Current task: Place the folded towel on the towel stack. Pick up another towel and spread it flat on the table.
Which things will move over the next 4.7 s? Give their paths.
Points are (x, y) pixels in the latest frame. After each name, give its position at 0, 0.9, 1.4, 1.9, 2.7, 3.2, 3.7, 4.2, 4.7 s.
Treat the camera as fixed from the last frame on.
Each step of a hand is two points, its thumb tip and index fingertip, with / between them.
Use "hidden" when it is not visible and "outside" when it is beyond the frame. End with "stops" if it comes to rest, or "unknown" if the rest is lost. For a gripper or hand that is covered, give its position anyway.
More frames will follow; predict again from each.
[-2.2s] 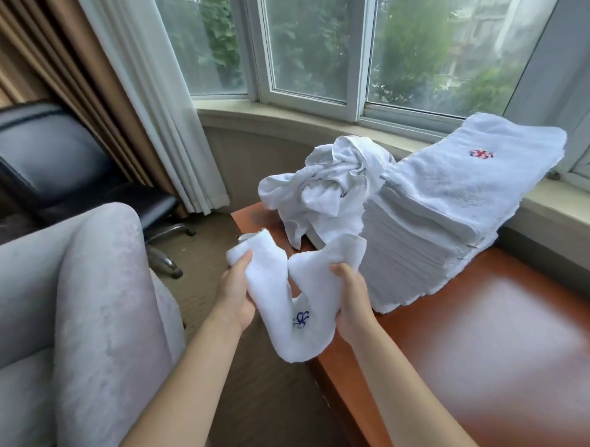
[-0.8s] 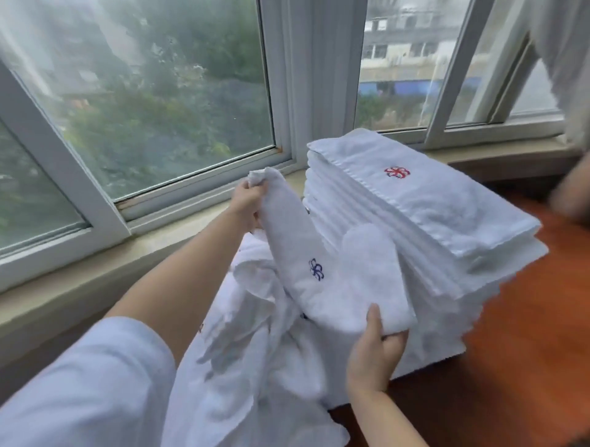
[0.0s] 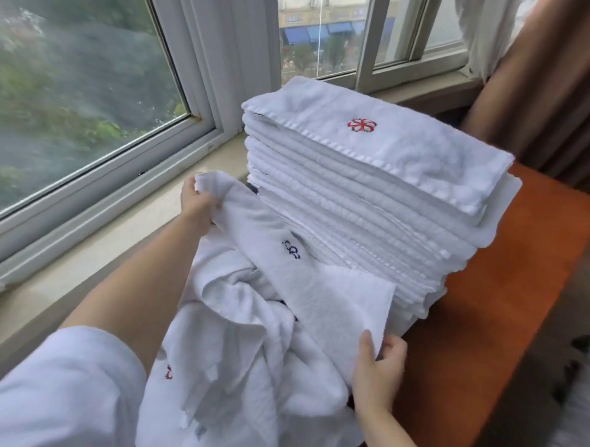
white towel with blue flower logo: (300, 267) (296, 279) (296, 279) (289, 290) (283, 293) (281, 303) stops
white towel with red flower logo: (230, 323) (241, 336) (190, 356) (221, 327) (221, 327) (190, 333) (175, 350) (210, 387) (235, 420)
crumpled white towel pile: (267, 392) (248, 414) (215, 429) (235, 439) stops
left hand: (222, 200)/(210, 180) (253, 297)/(253, 280) (194, 342)/(194, 352) (219, 260)/(221, 243) (253, 290)/(253, 241) (150, 303)/(159, 277) (109, 332)/(109, 320) (128, 330)/(129, 305) (199, 419)/(159, 291)
right hand: (364, 334)/(376, 336) (318, 321)/(324, 303) (274, 373)/(255, 382) (301, 339)/(301, 320) (290, 331)/(315, 293) (241, 321)/(249, 324) (306, 315)/(310, 307) (315, 327)/(329, 329) (267, 345)/(260, 318)

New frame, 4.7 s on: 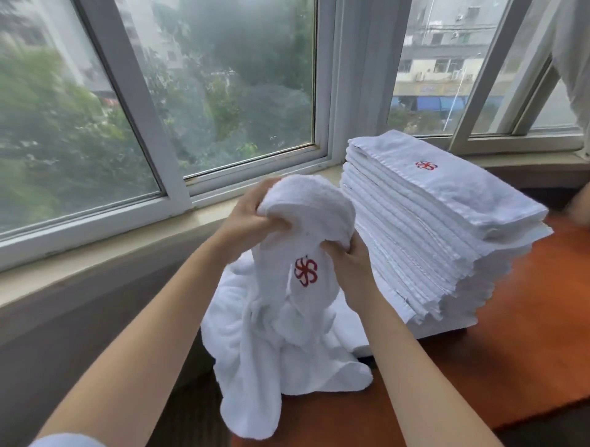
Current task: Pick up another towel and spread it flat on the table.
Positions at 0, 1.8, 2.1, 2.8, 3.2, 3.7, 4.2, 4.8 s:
white towel with red flower logo: (300, 249) outside outside outside outside outside (578, 267) outside
left hand: (291, 230)/(292, 185) (579, 246)/(577, 259) outside outside outside outside outside outside
right hand: (321, 241)/(322, 225) outside outside outside outside outside (577, 247)/(552, 241) outside/(585, 217)

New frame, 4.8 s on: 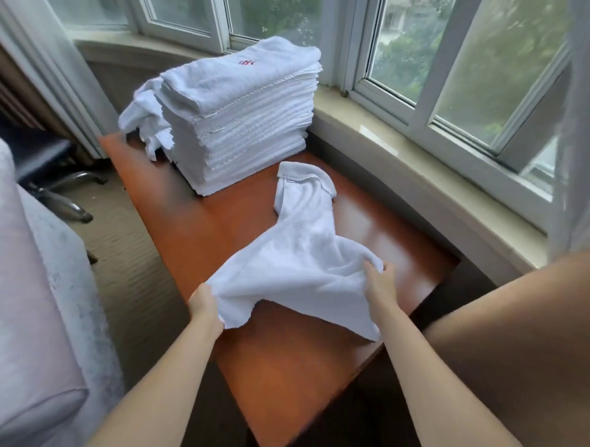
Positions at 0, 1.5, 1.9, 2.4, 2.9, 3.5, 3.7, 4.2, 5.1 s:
white towel with red flower logo: (300, 263) (313, 290) (355, 289) (305, 315) (302, 317) (287, 193) (289, 274) (291, 291) (285, 292)
left hand: (214, 288)/(221, 283) (277, 304)/(284, 306) (308, 251)/(316, 257) (245, 328)/(212, 311) (241, 305)/(235, 287) (194, 192)/(188, 189) (235, 313)/(212, 314) (238, 325)/(209, 309) (248, 247)/(244, 249)
right hand: (366, 262)/(369, 262) (355, 239)/(352, 249) (423, 243)/(409, 239) (373, 365)/(381, 353) (350, 279)/(346, 280) (398, 218)/(391, 218) (357, 317)/(368, 319) (367, 316)/(370, 316) (338, 239)/(338, 251)

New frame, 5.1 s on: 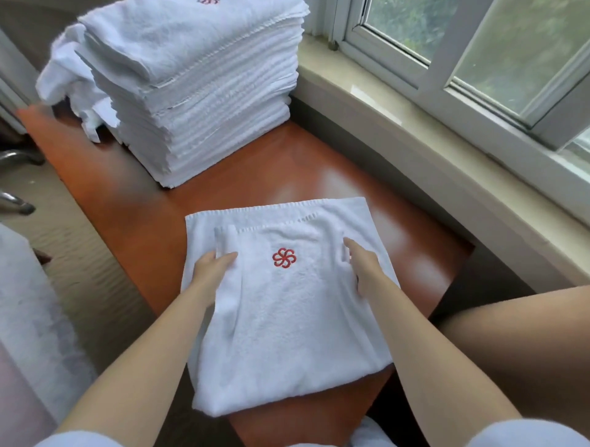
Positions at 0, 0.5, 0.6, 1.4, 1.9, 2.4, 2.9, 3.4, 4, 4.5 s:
white towel with red flower logo: (288, 304) (287, 304) (288, 304) (286, 259) (291, 275) (290, 275) (291, 268) (272, 185) (276, 197) (292, 149)
left hand: (237, 253)/(232, 254) (234, 255)/(234, 259) (228, 254)/(231, 257) (189, 183)/(184, 182) (201, 206)/(190, 211) (199, 203)/(192, 211) (192, 188)/(187, 194) (101, 90)/(110, 110) (53, 88)/(80, 94) (109, 55)/(83, 27)
right hand: (345, 238)/(345, 251) (345, 244)/(332, 255) (343, 241)/(347, 239) (368, 179)/(365, 181) (359, 186)/(363, 198) (358, 190)/(364, 197) (370, 178)/(367, 182) (428, 98)/(416, 110) (457, 100)/(456, 104) (472, 58)/(482, 50)

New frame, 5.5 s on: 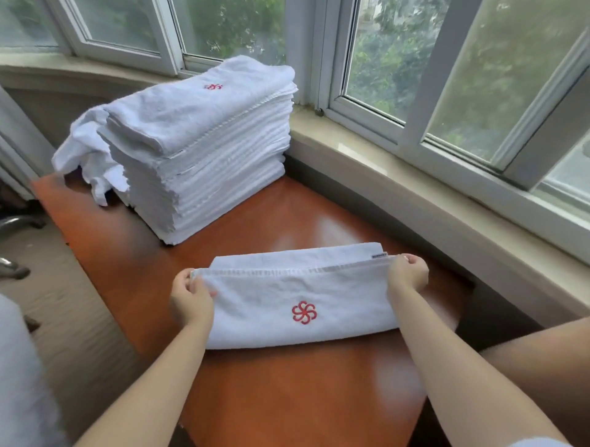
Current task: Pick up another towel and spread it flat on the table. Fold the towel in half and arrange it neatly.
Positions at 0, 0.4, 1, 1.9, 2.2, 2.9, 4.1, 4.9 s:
white towel with red flower logo: (302, 300) (297, 284) (296, 295) (266, 276) (265, 274) (265, 275) (262, 284) (249, 329)
left hand: (190, 278)/(193, 271) (220, 274)/(206, 261) (224, 318)/(204, 314) (241, 347)/(238, 316) (231, 333)/(232, 327) (231, 339)/(233, 321) (228, 343)/(210, 335) (182, 363)/(158, 365)
right hand: (407, 263)/(402, 257) (361, 261)/(371, 249) (310, 300)/(335, 288) (284, 325)/(292, 344) (260, 349)/(276, 341) (276, 332)/(290, 343) (286, 357)/(268, 339) (285, 321)/(302, 302)

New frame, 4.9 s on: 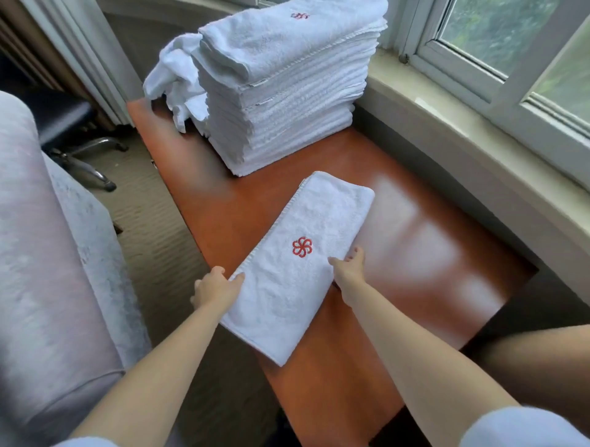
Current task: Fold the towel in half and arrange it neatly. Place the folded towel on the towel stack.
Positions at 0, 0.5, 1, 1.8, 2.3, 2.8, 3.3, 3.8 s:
white towel with red flower logo: (297, 260) (290, 264) (171, 209) (130, 104) (163, 54) (203, 72) (237, 60) (253, 99)
left hand: (239, 273)/(220, 271) (274, 250)/(280, 245) (135, 192)/(154, 177) (85, 33)/(121, 57) (171, 22)/(181, 22) (224, 31)/(222, 29) (259, 21)/(266, 25) (274, 59)/(289, 51)
right hand: (331, 260)/(348, 248) (321, 247)/(314, 245) (209, 175)/(202, 177) (115, 58)/(119, 64) (179, 18)/(177, 27) (234, 38)/(243, 43) (268, 29)/(277, 18) (274, 92)/(290, 88)

